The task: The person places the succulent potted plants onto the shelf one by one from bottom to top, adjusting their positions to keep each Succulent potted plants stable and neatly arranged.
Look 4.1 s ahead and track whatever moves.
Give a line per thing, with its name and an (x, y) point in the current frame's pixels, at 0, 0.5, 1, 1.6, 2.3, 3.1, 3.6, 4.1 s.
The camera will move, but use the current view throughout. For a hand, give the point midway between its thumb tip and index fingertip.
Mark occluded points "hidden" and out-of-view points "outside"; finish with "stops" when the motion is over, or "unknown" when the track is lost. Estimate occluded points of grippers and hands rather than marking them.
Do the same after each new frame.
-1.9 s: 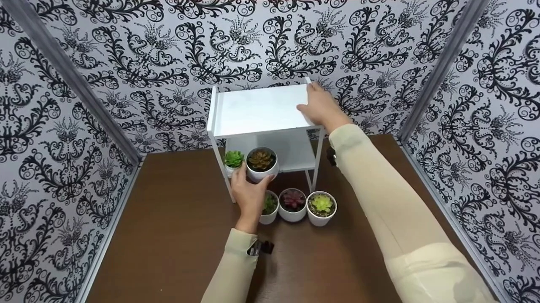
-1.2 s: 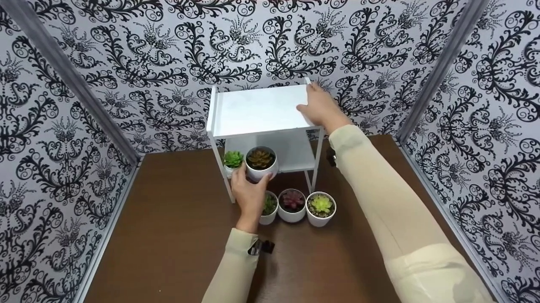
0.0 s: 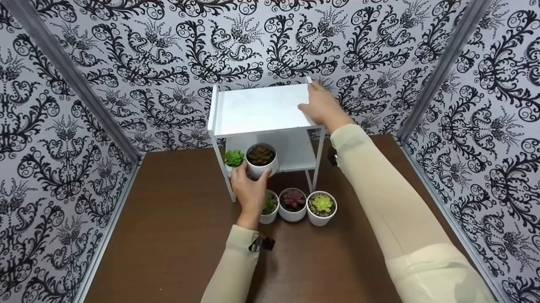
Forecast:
left hand: (260, 168) (259, 167) (259, 166) (259, 167) (259, 169) (263, 183) (258, 191) (255, 197)

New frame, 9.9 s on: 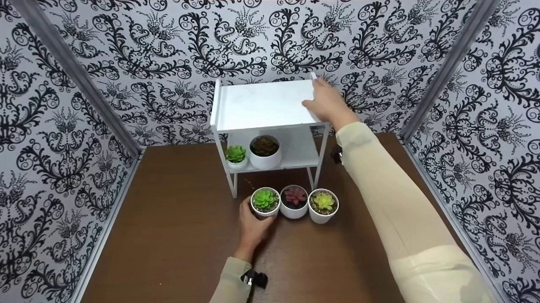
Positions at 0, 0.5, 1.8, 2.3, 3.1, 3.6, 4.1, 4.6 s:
green succulent in white pot with pebbles: (266, 202) (266, 202) (271, 194) (273, 192) (278, 186) (282, 180) (284, 177) (287, 173)
left hand: (266, 208) (266, 208) (270, 201) (272, 199) (278, 193) (281, 187) (283, 183) (287, 179)

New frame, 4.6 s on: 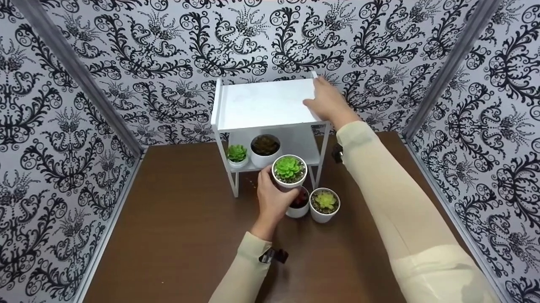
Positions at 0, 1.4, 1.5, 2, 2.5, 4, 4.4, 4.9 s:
green succulent in white pot with pebbles: (289, 172) (292, 165) (293, 165) (296, 163) (297, 161) (297, 156) stops
left hand: (288, 179) (292, 171) (293, 170) (295, 170) (296, 167) (297, 162) stops

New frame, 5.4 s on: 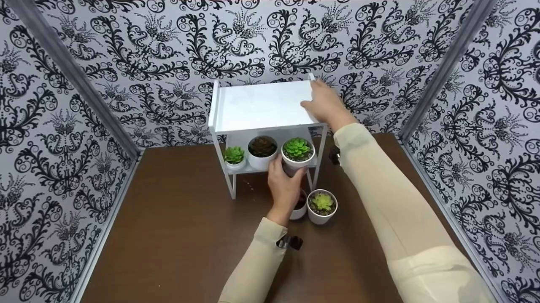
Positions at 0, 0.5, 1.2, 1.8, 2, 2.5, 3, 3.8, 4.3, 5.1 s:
left hand: (296, 162) (297, 162) (296, 162) (297, 163) (298, 167) (289, 185) (279, 196) (278, 203) (280, 205) (286, 207)

